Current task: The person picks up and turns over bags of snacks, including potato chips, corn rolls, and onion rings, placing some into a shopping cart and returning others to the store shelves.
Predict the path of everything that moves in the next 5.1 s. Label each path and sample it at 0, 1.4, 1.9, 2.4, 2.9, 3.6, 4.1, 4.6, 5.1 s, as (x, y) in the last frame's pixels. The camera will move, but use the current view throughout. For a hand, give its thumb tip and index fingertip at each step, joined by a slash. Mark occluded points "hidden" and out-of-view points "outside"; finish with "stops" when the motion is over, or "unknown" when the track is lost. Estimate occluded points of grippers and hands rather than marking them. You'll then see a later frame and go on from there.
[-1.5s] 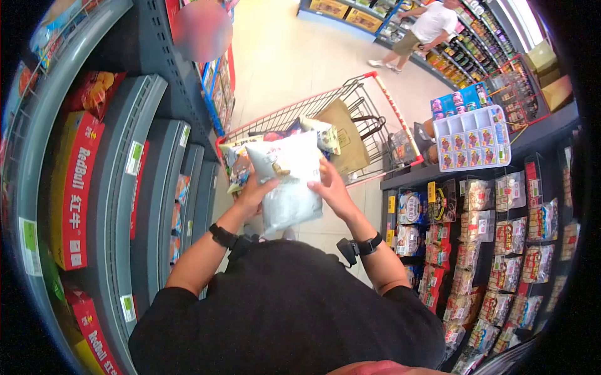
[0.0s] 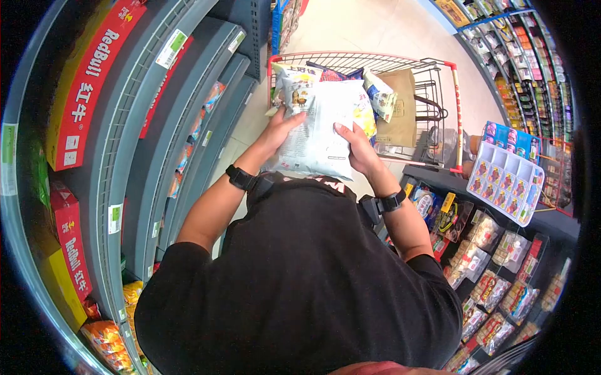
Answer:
white Oishi corn roll bag: (317, 129) (412, 125) (403, 140) (396, 143) hidden hidden hidden hidden hidden
cream Oishi cheese sticks bag: (293, 84) (293, 84) (293, 84) (293, 84) (293, 84) (286, 102) (214, 214) (230, 250) (228, 239)
left hand: (303, 114)/(302, 104) (403, 134)/(399, 113) (382, 134)/(376, 124) (339, 150)/(332, 144) (308, 188)/(302, 183) (264, 222)/(259, 215) (216, 261)/(221, 244) (219, 278)/(206, 266) (225, 268)/(204, 262)
right hand: (338, 124)/(330, 119) (410, 137)/(406, 130) (431, 153)/(433, 148) (385, 121)/(379, 120) (325, 127)/(320, 129) (310, 111)/(312, 111) (253, 229)/(253, 226) (261, 264)/(234, 241) (237, 241)/(216, 225)

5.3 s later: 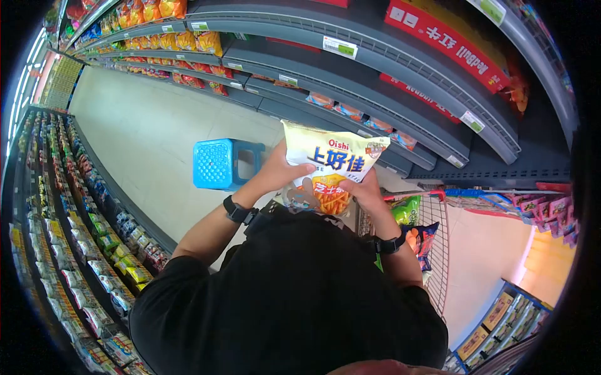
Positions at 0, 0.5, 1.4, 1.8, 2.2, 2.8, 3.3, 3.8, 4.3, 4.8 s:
cream Oishi cheese sticks bag: (329, 169) (264, 112) (216, 105) (220, 87) (217, 91) (217, 85) (208, 80) (200, 75) (194, 70) (175, 58)
left hand: (314, 168)/(311, 138) (243, 113)/(234, 89) (206, 95)/(219, 91) (219, 90)/(223, 77) (217, 82)/(228, 84) (216, 82)/(228, 82) (215, 81)/(225, 81) (195, 83)/(208, 69) (204, 83)/(203, 64) (185, 64)/(197, 56)
right hand: (339, 183)/(342, 157) (280, 111)/(285, 105) (242, 91)/(240, 95) (235, 84)/(250, 78) (233, 83)/(241, 83) (237, 78)/(248, 80) (221, 91)/(239, 81) (233, 73)/(230, 78) (219, 73)/(233, 73) (202, 61)/(219, 53)

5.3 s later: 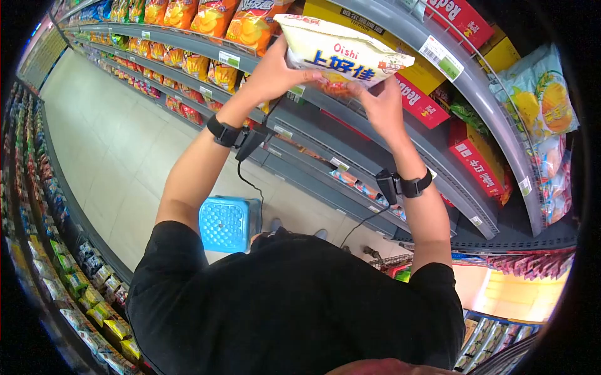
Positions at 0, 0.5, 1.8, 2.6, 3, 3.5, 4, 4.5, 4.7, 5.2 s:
white Oishi corn roll bag: hidden hidden (409, 332) hidden hidden (394, 336) (394, 337) (396, 343) (413, 341) (461, 328)
cream Oishi cheese sticks bag: (340, 58) (326, 43) (375, 71) (384, 93) stops
left hand: (320, 72)/(307, 34) (305, 31)/(299, 18) (354, 65)/(344, 39) (375, 289)/(378, 283) (463, 357)/(473, 338) outside (464, 374)/(467, 363) (458, 324)/(452, 314) (458, 318)/(452, 311) (435, 325)/(447, 302)
right hand: (350, 85)/(363, 67) (347, 54)/(353, 42) (405, 286)/(404, 284) (400, 294)/(396, 293) (403, 303)/(400, 302) (403, 330)/(402, 329) (391, 334)/(392, 334) (403, 339)/(404, 338) (419, 338)/(420, 338) (452, 311)/(451, 311)

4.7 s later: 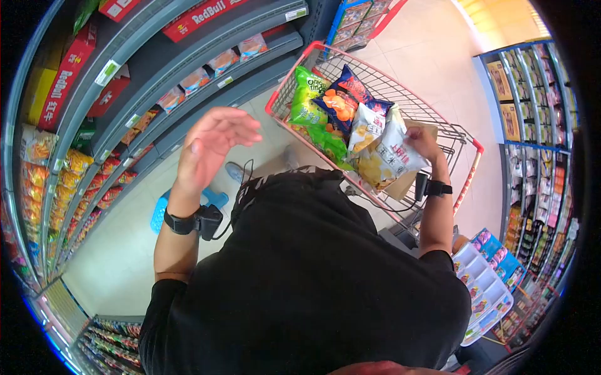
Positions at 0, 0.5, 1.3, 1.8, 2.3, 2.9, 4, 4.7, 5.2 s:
white Oishi corn roll bag: (391, 157) (269, 135) (172, 184) (119, 195) (102, 201) (91, 187) (103, 150) (92, 166) (94, 163)
left hand: (189, 143)/(245, 113) (261, 161)/(248, 102) (181, 181)/(175, 168) (130, 187)/(132, 178) (109, 195)/(113, 186) (97, 185)/(105, 170) (107, 150)/(110, 146) (94, 159)/(102, 154) (93, 157)/(102, 153)
right hand: (406, 142)/(407, 142) (308, 93)/(308, 93) (193, 127)/(201, 118) (139, 175)/(143, 162) (117, 180)/(123, 169) (109, 155)/(111, 156) (121, 135)/(130, 115) (95, 150)/(105, 145) (94, 147)/(104, 145)

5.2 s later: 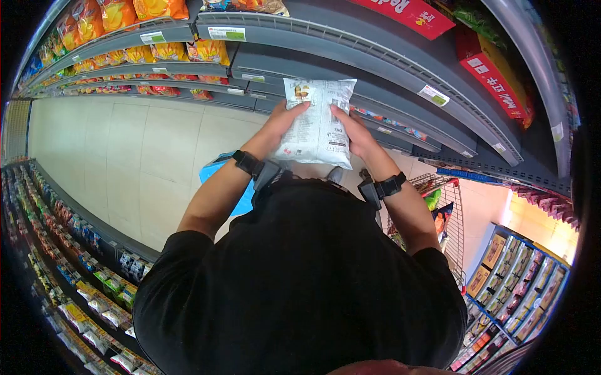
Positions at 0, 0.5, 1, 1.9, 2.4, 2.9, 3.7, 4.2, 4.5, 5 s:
white Oishi corn roll bag: (316, 123) (308, 122) (293, 117) (267, 50) (270, 57) (265, 57) (270, 53) stops
left hand: (307, 104)/(305, 104) (295, 105)/(302, 102) (263, 95)/(272, 96) (248, 43)/(243, 31) (247, 38)/(243, 32) (258, 57)/(248, 42) (336, 159)/(337, 155) (379, 204)/(378, 198) (391, 208)/(389, 203) (388, 213)/(387, 208)
right hand: (334, 107)/(327, 108) (331, 113)/(326, 108) (315, 101)/(303, 105) (286, 52)/(290, 45) (289, 49)/(289, 46) (348, 111)/(353, 100) (414, 228)/(412, 227) (425, 244)/(423, 243) (426, 250)/(423, 251) (421, 247)/(420, 253)

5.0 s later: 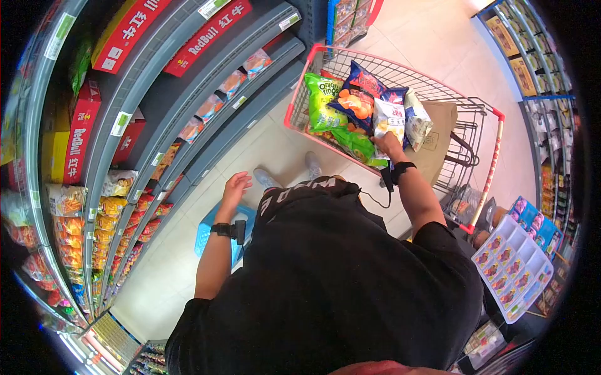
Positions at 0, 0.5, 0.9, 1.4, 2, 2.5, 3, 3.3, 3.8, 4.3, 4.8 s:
white Oishi corn roll bag: (389, 126) (390, 124) (298, 116) (208, 167) (168, 177) (161, 180) (148, 188) (145, 177) (141, 187) (145, 184) (139, 192)
left hand: (245, 179)/(248, 173) (244, 175)/(246, 169) (253, 158)/(254, 137) (203, 181)/(211, 167) (169, 189)/(177, 168) (145, 198)/(141, 184) (131, 205)/(127, 190) (135, 205)/(124, 192) (120, 205)/(133, 189) (126, 200)/(133, 188) (128, 206)/(125, 194)
right hand: (372, 140)/(384, 143) (389, 129)/(392, 131) (316, 128)/(325, 128) (220, 202)/(219, 196) (146, 182)/(133, 154) (153, 184)/(154, 165) (141, 190)/(145, 178) (137, 178)/(143, 168) (136, 193)/(139, 166) (136, 183)/(138, 160) (132, 195)/(131, 174)

